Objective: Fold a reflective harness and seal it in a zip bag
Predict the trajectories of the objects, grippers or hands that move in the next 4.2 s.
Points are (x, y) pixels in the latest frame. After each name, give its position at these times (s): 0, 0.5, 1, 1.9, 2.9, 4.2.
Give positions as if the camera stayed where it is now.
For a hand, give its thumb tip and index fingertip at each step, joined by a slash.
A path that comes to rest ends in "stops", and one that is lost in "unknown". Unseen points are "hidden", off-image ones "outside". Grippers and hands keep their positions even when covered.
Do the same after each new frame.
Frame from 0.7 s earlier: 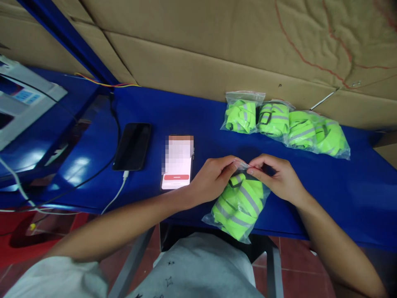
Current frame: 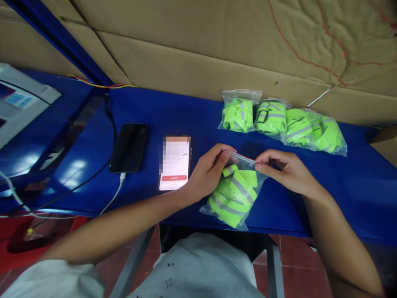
zip bag with neon green reflective harness: (233, 192) (235, 195) (238, 200) (241, 209) (241, 210) (189, 104)
left hand: (230, 151)/(236, 154) (230, 152)/(237, 155) (234, 158)/(240, 160) (241, 169)/(249, 166) (245, 170)/(243, 172) (219, 177)/(226, 158)
right hand: (254, 167)/(254, 166) (254, 166)/(254, 168) (254, 170)/(255, 173) (250, 172)/(252, 175) (245, 175)/(245, 175) (237, 140)/(235, 120)

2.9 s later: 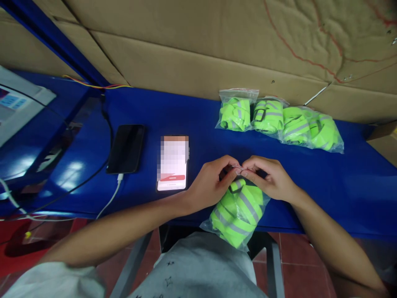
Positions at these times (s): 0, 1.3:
zip bag with neon green reflective harness: (238, 209) (185, 104)
left hand: (242, 169)/(241, 172) (217, 177)/(223, 158)
right hand: (242, 175)/(243, 175) (235, 139)/(232, 120)

